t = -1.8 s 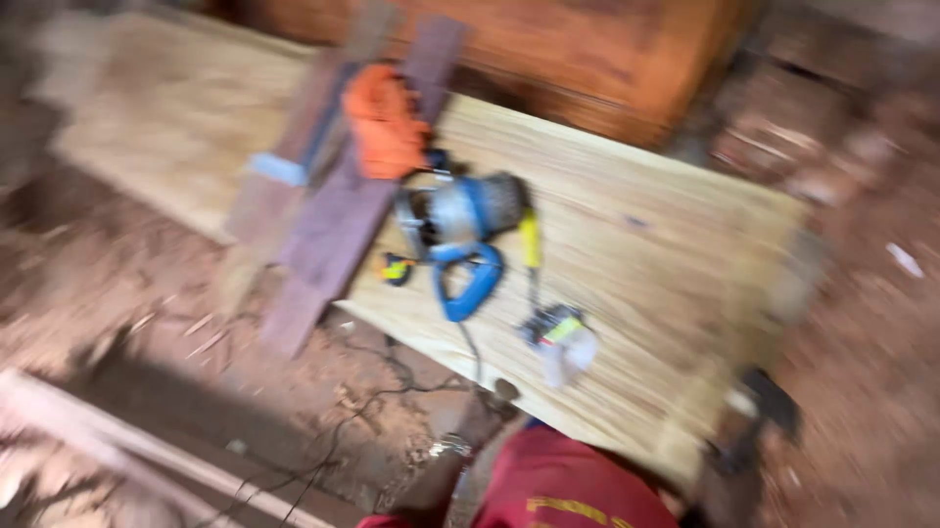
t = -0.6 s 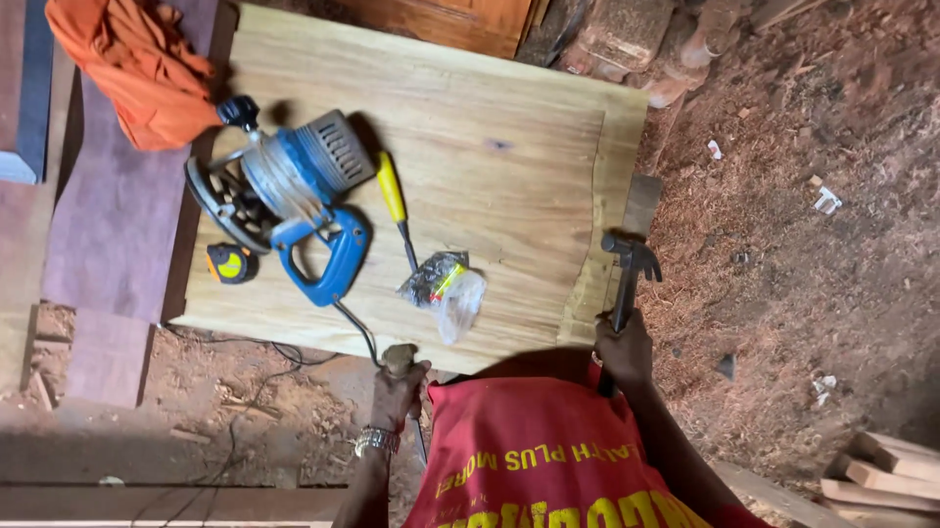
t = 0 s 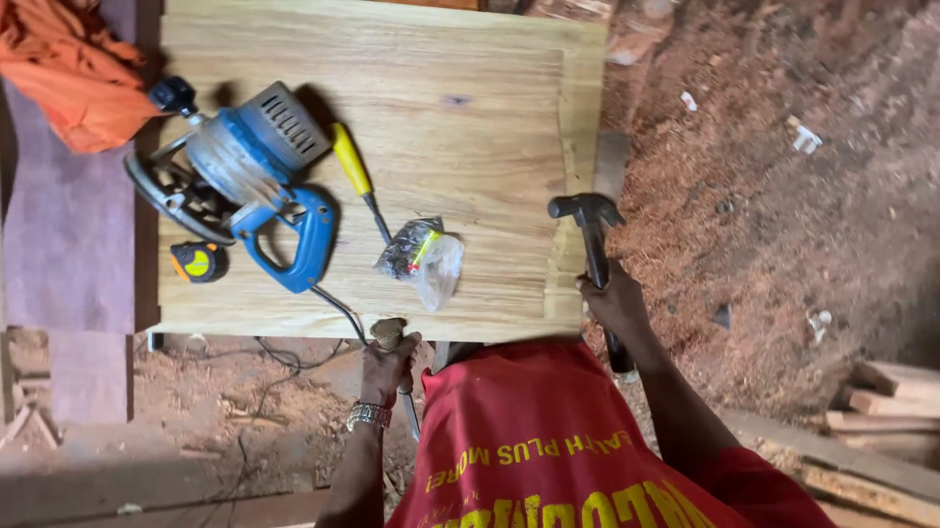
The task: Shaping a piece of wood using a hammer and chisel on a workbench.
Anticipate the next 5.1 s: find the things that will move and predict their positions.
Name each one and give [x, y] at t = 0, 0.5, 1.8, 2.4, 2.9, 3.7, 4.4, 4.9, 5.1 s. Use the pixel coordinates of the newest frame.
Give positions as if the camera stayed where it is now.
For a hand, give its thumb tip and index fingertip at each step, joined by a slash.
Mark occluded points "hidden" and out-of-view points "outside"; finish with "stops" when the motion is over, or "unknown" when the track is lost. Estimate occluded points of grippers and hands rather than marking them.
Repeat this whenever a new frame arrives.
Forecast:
black claw hammer: [596, 261] [664, 345] [685, 391] [680, 394] [672, 392] [671, 369] [666, 367] stops
wooden-handled chisel: [395, 364] [442, 344] [591, 278] [591, 282] [593, 264] [597, 268] [591, 270] stops
left hand: [418, 338]/[412, 338] [483, 343]/[462, 333] [618, 312]/[615, 265] [617, 316]/[615, 273] [617, 303]/[613, 251] [620, 307]/[614, 250] [613, 303]/[609, 253] [613, 308]/[610, 263] [612, 307]/[606, 250]
right hand: [582, 283]/[596, 276] [630, 359]/[644, 358] [645, 403]/[653, 403] [642, 407]/[649, 406] [635, 404]/[646, 401] [652, 406]/[642, 375] [630, 381]/[641, 376] stops

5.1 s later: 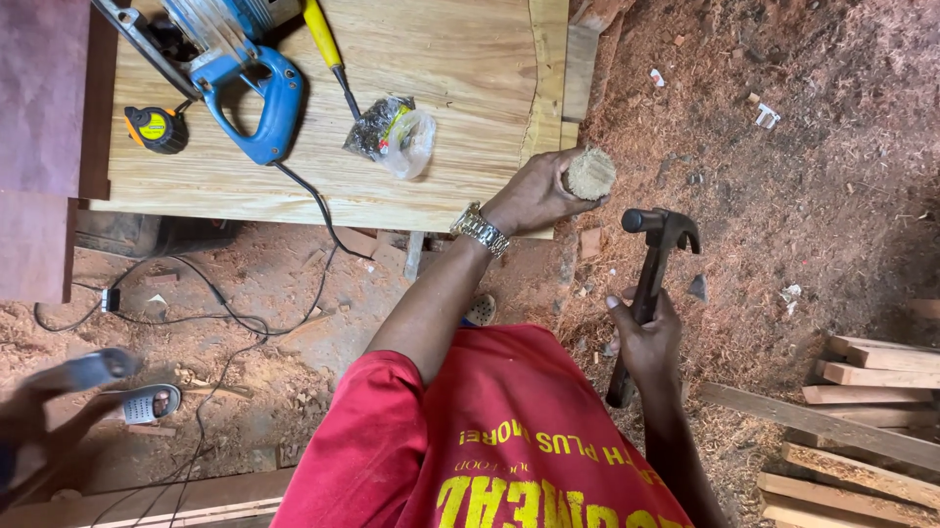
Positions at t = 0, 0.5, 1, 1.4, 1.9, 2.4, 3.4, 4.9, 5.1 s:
black claw hammer: [649, 282] [650, 284] [661, 280] [663, 278] [671, 269] [713, 249] [621, 223] [628, 229] [833, 295]
wooden-handled chisel: [582, 177] [578, 171] [580, 174] [581, 169] [578, 165] [575, 169] [563, 153] hidden [569, 177]
left hand: [600, 208]/[594, 154] [602, 202]/[597, 157] [604, 205]/[600, 162] [607, 199]/[601, 165] [603, 196]/[599, 158] [597, 201]/[592, 151] [588, 211]/[594, 154] [585, 220]/[588, 181] [586, 213]/[586, 160]
right hand: [612, 299]/[622, 296] [611, 302]/[621, 300] [620, 298]/[629, 295] [622, 298]/[634, 295] [628, 289]/[643, 284] [650, 272]/[676, 264] [626, 259]/[635, 231] [630, 262]/[649, 242] [766, 265]/[819, 226]

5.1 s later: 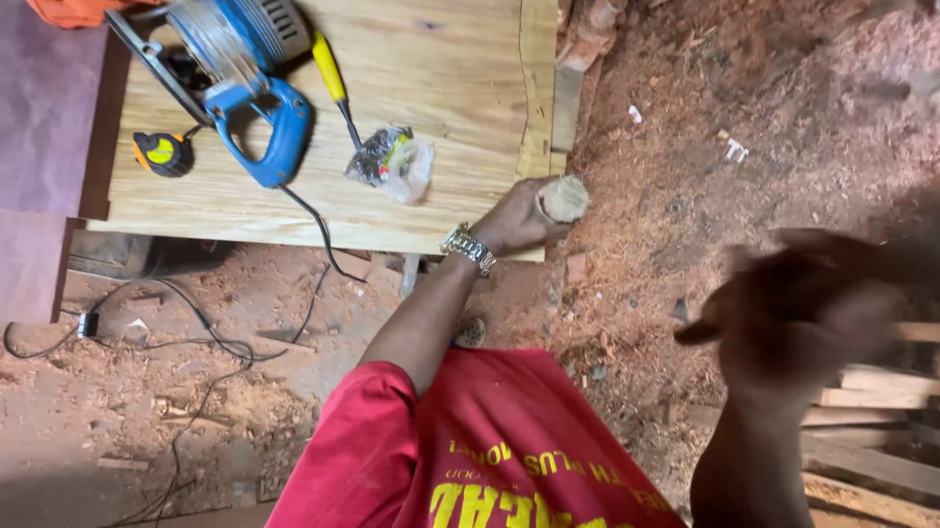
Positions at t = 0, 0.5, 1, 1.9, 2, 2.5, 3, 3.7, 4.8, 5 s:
black claw hammer: [801, 293] [722, 236] [692, 254] [608, 254] [645, 250] [681, 281] [670, 287] [662, 292] [654, 287] [652, 287]
left hand: [574, 234]/[573, 186] [571, 234]/[573, 191] [570, 226]/[574, 196] [574, 237]/[574, 208] [572, 228]/[565, 188] [578, 246]/[581, 206] [571, 245]/[574, 206] [572, 243]/[576, 205] [570, 212]/[572, 189] [567, 208]/[572, 187]
right hand: [741, 269]/[784, 234] [653, 258]/[675, 242] [640, 277]/[655, 268] [610, 293]/[626, 273] [626, 280]/[643, 268] [637, 302]/[649, 310] [628, 306]/[640, 304] [626, 313]/[638, 314] [621, 311]/[633, 316] [618, 310]/[631, 317]

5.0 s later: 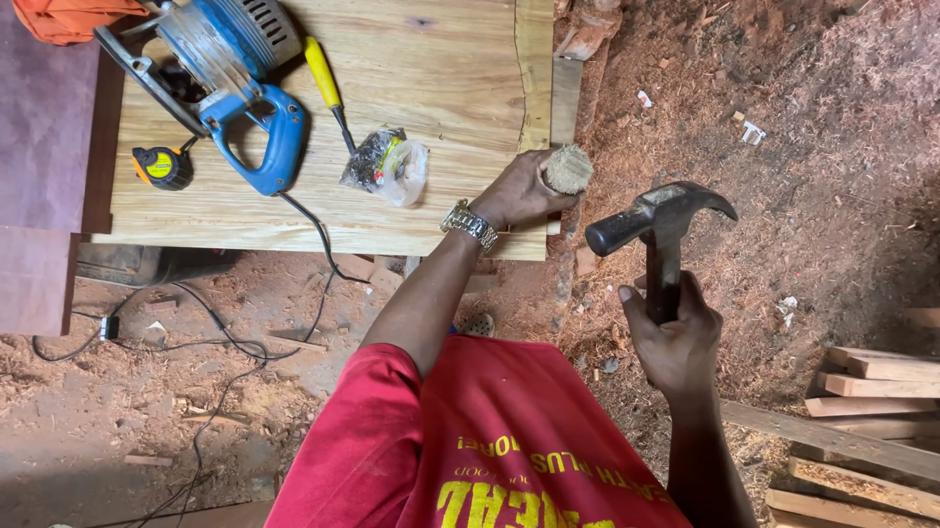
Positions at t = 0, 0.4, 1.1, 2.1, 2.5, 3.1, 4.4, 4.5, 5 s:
black claw hammer: [662, 265] [672, 245] [631, 222] [696, 257] [823, 255] [670, 214] [639, 280] [652, 289] [645, 329]
wooden-handled chisel: [561, 173] [559, 172] [562, 160] [562, 173] [552, 171] [550, 190] [545, 160] [556, 160] [486, 260]
left hand: [573, 186]/[579, 163] [576, 203]/[577, 162] [560, 153]/[574, 156] [564, 174]/[577, 156] [556, 172]/[571, 159] [567, 205]/[576, 175] [583, 175]/[564, 147] [589, 184]/[576, 153] [537, 268]/[556, 216]
right hand: [627, 291]/[641, 297] [630, 271]/[650, 268] [612, 260]/[639, 250] [694, 248]/[691, 255] [684, 252]/[696, 240] [640, 253]/[665, 241] [620, 307]/[629, 297] [627, 315]/[636, 309] [617, 349]/[626, 341]

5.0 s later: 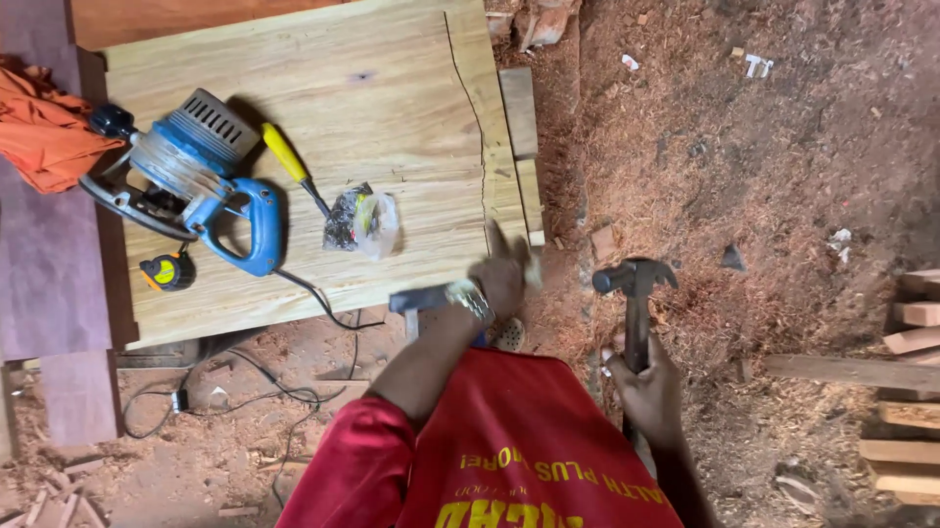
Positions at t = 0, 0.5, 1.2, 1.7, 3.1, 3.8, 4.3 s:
black claw hammer: [636, 326] [640, 333] [673, 343] [632, 333] [618, 317] [616, 318] [613, 331]
wooden-handled chisel: [463, 290] [492, 370] [511, 297] [501, 288] [506, 296] [514, 269] [481, 264]
left hand: [515, 286]/[522, 229] [527, 363]/[549, 317] [556, 307]/[563, 291] [544, 290]/[551, 273] [552, 299]/[549, 283] [545, 273]/[548, 253] [507, 294]/[504, 255]
right hand: [610, 353]/[619, 341] [614, 361]/[622, 348] [639, 355]/[642, 349] [598, 352]/[601, 350] [595, 349]/[596, 342] [591, 349]/[593, 343] [582, 355]/[586, 352]

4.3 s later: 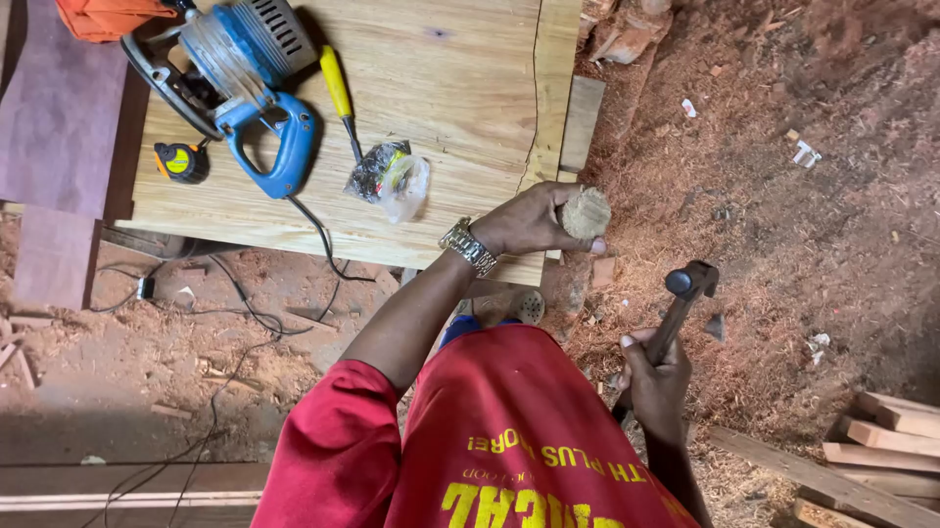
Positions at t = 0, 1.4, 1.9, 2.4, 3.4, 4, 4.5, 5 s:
black claw hammer: [668, 327] [642, 349] [638, 349] [642, 343] [626, 254] [619, 252] [613, 248] [823, 356]
wooden-handled chisel: [579, 217] [576, 221] [575, 204] [579, 192] [578, 186] [570, 195] stops
left hand: [599, 253]/[600, 217] [587, 255]/[597, 216] [585, 238]/[595, 205] [586, 229]/[595, 196] [587, 233]/[590, 190] [586, 238]/[589, 198] [582, 236]/[588, 201] [577, 235]/[585, 195]
right hand: [629, 341]/[633, 339] [601, 365]/[608, 363] [598, 365]/[605, 362] [605, 356]/[611, 357] [607, 291]/[636, 281] [614, 291]/[633, 275] [616, 286]/[628, 256] [837, 319]/[809, 315]

